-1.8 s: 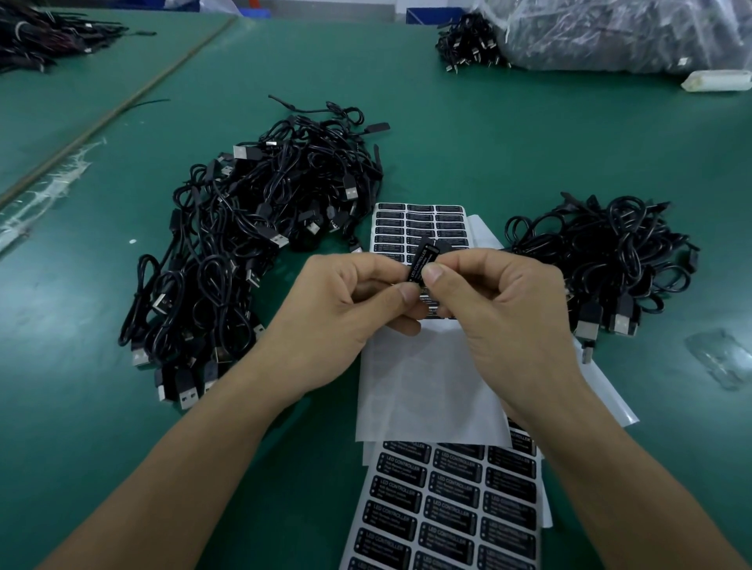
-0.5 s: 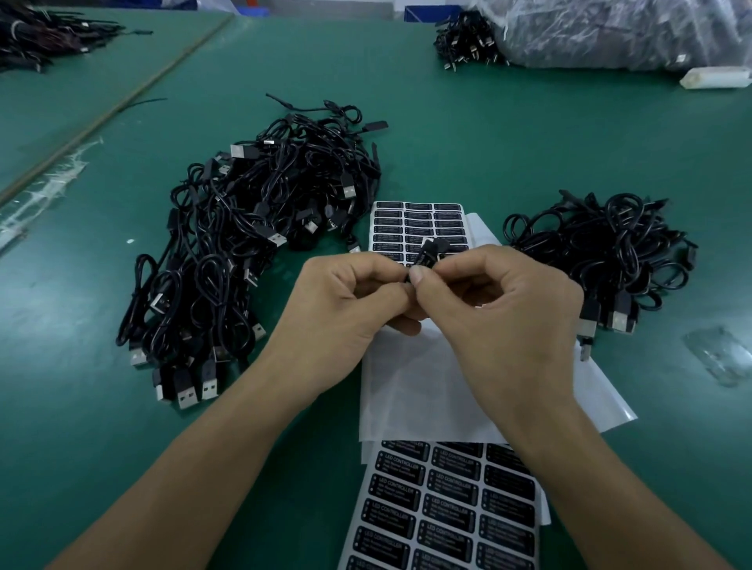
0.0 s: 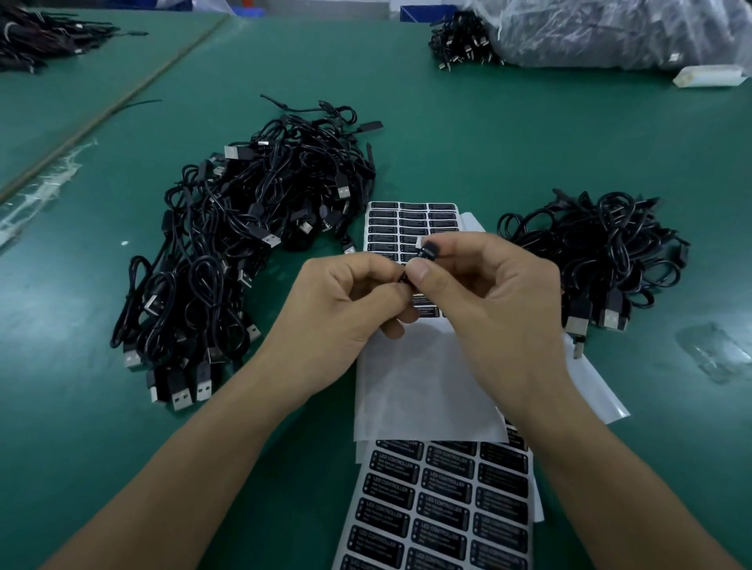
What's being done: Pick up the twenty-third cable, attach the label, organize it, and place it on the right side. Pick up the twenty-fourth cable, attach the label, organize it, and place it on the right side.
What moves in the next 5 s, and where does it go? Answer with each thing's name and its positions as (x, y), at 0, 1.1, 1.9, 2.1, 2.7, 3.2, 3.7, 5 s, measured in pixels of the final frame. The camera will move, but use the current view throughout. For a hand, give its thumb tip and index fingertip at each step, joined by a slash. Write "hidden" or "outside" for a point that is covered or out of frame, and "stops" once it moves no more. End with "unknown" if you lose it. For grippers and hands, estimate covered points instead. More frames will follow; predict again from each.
black bundled USB cable: (417, 261) (372, 304) (565, 232) (631, 226) hidden hidden hidden hidden
black bundled USB cable: hidden hidden hidden hidden hidden hidden (376, 246) (250, 322)
half-used sheet of black labels: (419, 333) (419, 333) (419, 333) (419, 333) (419, 333) (419, 333) (388, 366) (389, 325)
left hand: (406, 290)/(419, 296) (365, 207)/(368, 250) (344, 246)/(344, 275) (351, 255)/(348, 279) (269, 243)/(260, 200) (294, 194)/(293, 194) (415, 285)/(402, 276) (219, 151)/(273, 149)
right hand: (409, 262)/(421, 241) (328, 339)/(335, 285) (573, 160)/(576, 166) (663, 161)/(667, 153) (398, 262)/(404, 278) (385, 283)/(388, 297) (384, 236)/(385, 302) (385, 347)/(442, 252)

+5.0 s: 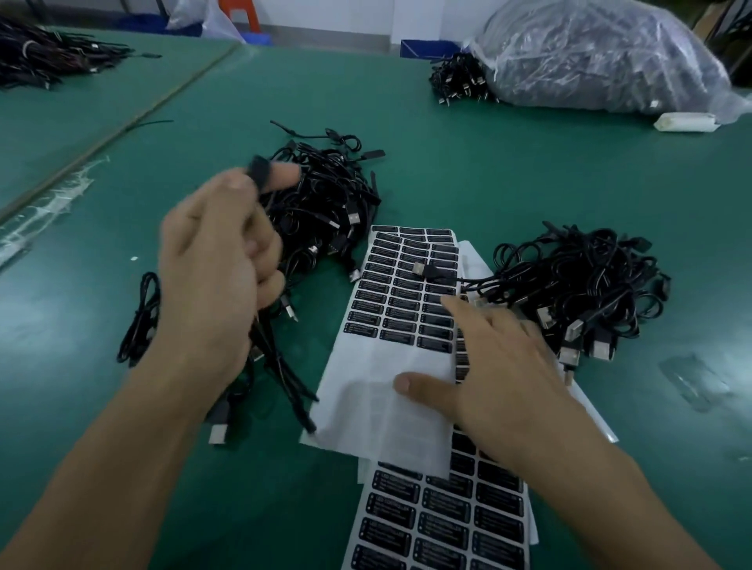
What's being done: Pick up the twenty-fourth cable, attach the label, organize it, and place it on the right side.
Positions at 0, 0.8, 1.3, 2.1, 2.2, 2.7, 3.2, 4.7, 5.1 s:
black bundled USB cable: (266, 341) (390, 292) (379, 285) (402, 289) (404, 289) (376, 268) (366, 268) stops
half-used sheet of black labels: (394, 347) (430, 331) (425, 332) (425, 359) (428, 360) (419, 345) (421, 355) stops
small black label sticker: hidden hidden hidden (431, 316) (428, 317) (419, 306) (425, 312) (434, 292) (449, 288)
left hand: (246, 181)/(296, 182) (436, 337)/(387, 327) (412, 351)/(370, 323) (437, 325)/(395, 319) (437, 324)/(396, 321) (406, 307)/(368, 304) (416, 305)/(366, 302) (418, 307)/(373, 298) (401, 264)/(398, 300)
right hand: (391, 369)/(445, 278) (428, 339)/(464, 330) (449, 315)/(454, 309) (443, 313)/(460, 308) (439, 314)/(454, 314) (450, 327)/(456, 318) (410, 328)/(427, 318) (431, 292)/(432, 290) (447, 286)/(445, 300)

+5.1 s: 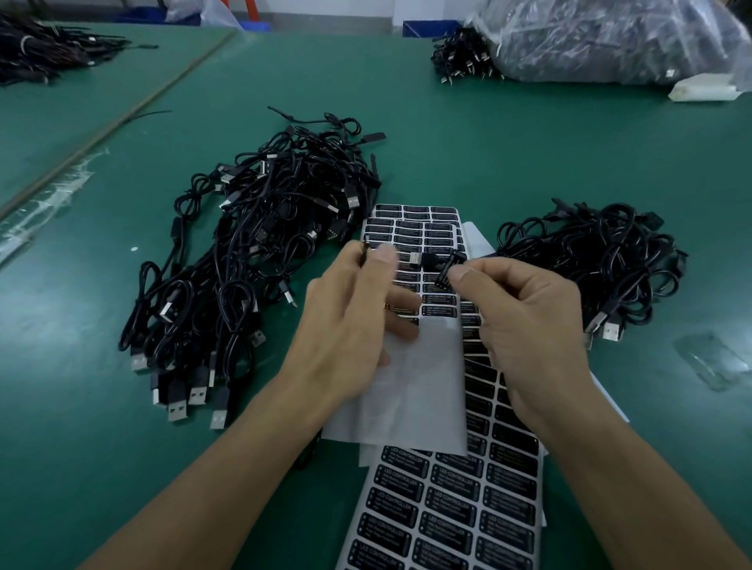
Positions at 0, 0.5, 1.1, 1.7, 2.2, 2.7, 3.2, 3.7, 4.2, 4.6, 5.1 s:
black bundled USB cable: (365, 253) (393, 252) (315, 440) (328, 411) (371, 392) (376, 394) (376, 394) (378, 396) (379, 398) (382, 402) (376, 407)
small black label sticker: (449, 269) (435, 260) (470, 218) (479, 204) (430, 259) (427, 262) (426, 263) (427, 264) (428, 266) (426, 263) (422, 267)
left hand: (397, 244)/(396, 282) (385, 260)/(397, 293) (428, 292)/(437, 281) (412, 290)/(417, 298) (411, 286)/(422, 292) (417, 295)/(426, 297) (423, 294)/(431, 296) (427, 295)/(433, 298) (433, 298)/(434, 301) (420, 289)/(429, 299) (416, 292)/(425, 302)
right hand: (447, 267)/(445, 281) (446, 271)/(437, 275) (434, 275)/(466, 219) (440, 257)/(478, 211) (430, 265)/(423, 271) (432, 262)/(425, 267) (430, 261)/(424, 268) (431, 262)/(428, 268) (430, 264)/(428, 269) (426, 267)/(423, 275) (423, 270)/(420, 272)

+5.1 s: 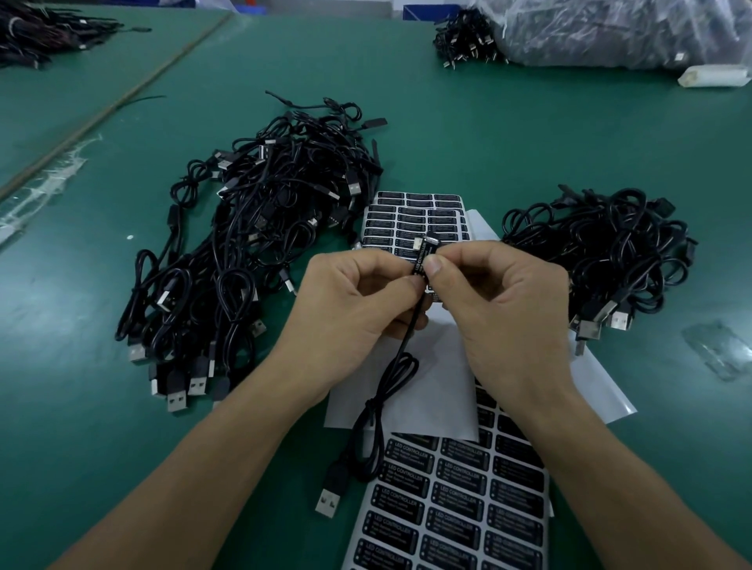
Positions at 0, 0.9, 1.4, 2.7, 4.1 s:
small black label sticker: (425, 254) (430, 252) (431, 250) (427, 252) (428, 233)
left hand: (420, 280)/(428, 290) (425, 280)/(430, 295) (428, 279)/(433, 290) (419, 284)/(416, 302) (420, 247)/(424, 271)
right hand: (427, 257)/(424, 259) (430, 255)/(427, 261) (434, 252)/(429, 259) (425, 255)/(425, 261) (462, 219)/(432, 233)

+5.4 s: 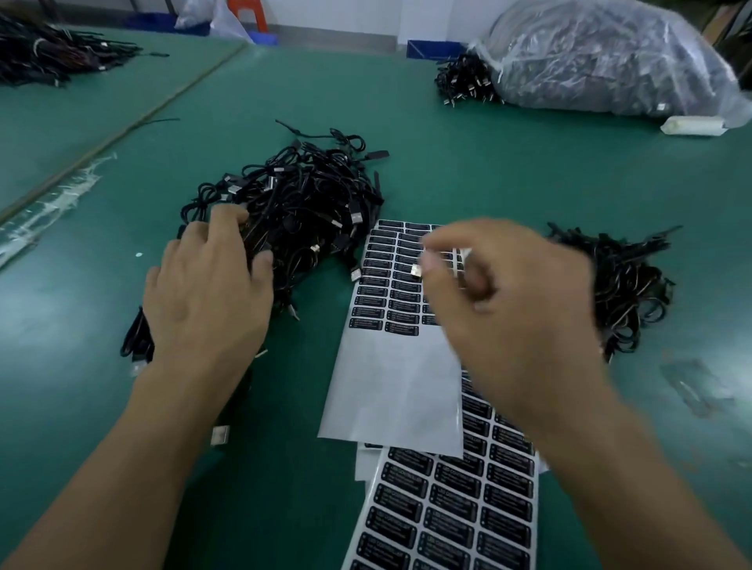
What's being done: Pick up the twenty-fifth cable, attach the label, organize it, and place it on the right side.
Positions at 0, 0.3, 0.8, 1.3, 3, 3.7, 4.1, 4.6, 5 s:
black bundled USB cable: hidden hidden (418, 239) (441, 248) (317, 397) (402, 284) (399, 294) (396, 291) (392, 290)
half-used sheet of black labels: (399, 336) (399, 336) (399, 336) (399, 336) (407, 337) (409, 339) (416, 334) (421, 331) (424, 328)
left hand: (264, 250)/(237, 214) (262, 230)/(243, 194) (346, 257)/(365, 234) (346, 261)/(362, 237) (361, 228)/(367, 207) (380, 281)/(386, 288) (387, 301)/(386, 293) (385, 298)/(397, 300) (433, 332)/(405, 311)
right hand: (428, 251)/(420, 248) (397, 316)/(386, 323) (449, 254)/(450, 227) (479, 252)/(485, 262) (390, 354)/(437, 280) (419, 319)/(444, 301) (454, 284)/(462, 265) (434, 313)/(441, 284) (426, 329)/(435, 296)

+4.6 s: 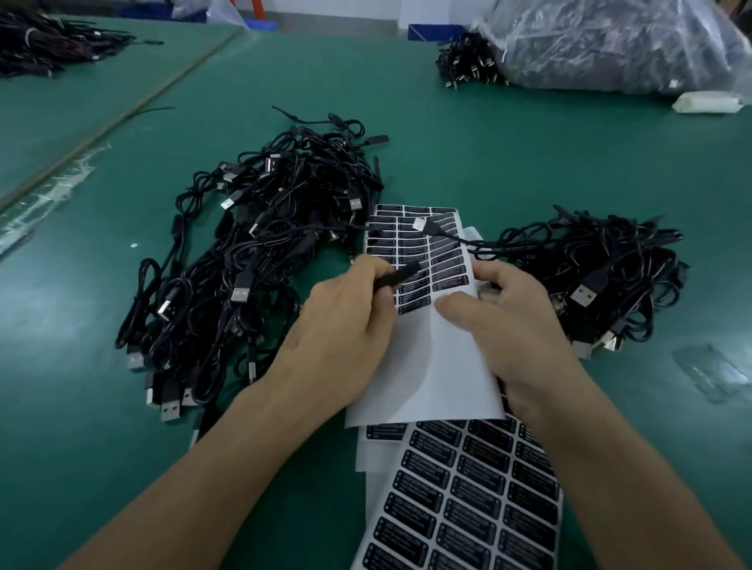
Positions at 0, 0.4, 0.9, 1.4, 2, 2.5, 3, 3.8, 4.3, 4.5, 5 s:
black bundled USB cable: (397, 276) (393, 274) (382, 272) (378, 270) (383, 276) (351, 255) (336, 247) (351, 256) (349, 256) (348, 255) (358, 263)
half-used sheet of black labels: (423, 317) (427, 314) (424, 317) (425, 321) (427, 326) (419, 321) (412, 325) (408, 339) stops
small black label sticker: (414, 304) (414, 304) (416, 305) (416, 304) (417, 306) (399, 309) (390, 311) (414, 297) (422, 269) (418, 270) (428, 280)
left hand: (386, 284)/(399, 286) (435, 318)/(406, 296) (424, 309)/(375, 300) (420, 308)/(367, 300) (429, 311)/(374, 305) (396, 291)/(350, 287) (384, 271)/(340, 281) (411, 266)/(358, 285) (406, 287)/(356, 283) (403, 291)/(356, 283) (411, 298)/(362, 290)
right hand: (437, 299)/(444, 268) (429, 315)/(438, 282) (428, 319)/(426, 298) (426, 310)/(435, 278) (426, 306)/(441, 276) (440, 301)/(463, 269) (383, 321)/(412, 310) (414, 291)/(404, 295) (422, 281)/(414, 284) (419, 280)/(411, 279) (425, 278)/(424, 286)

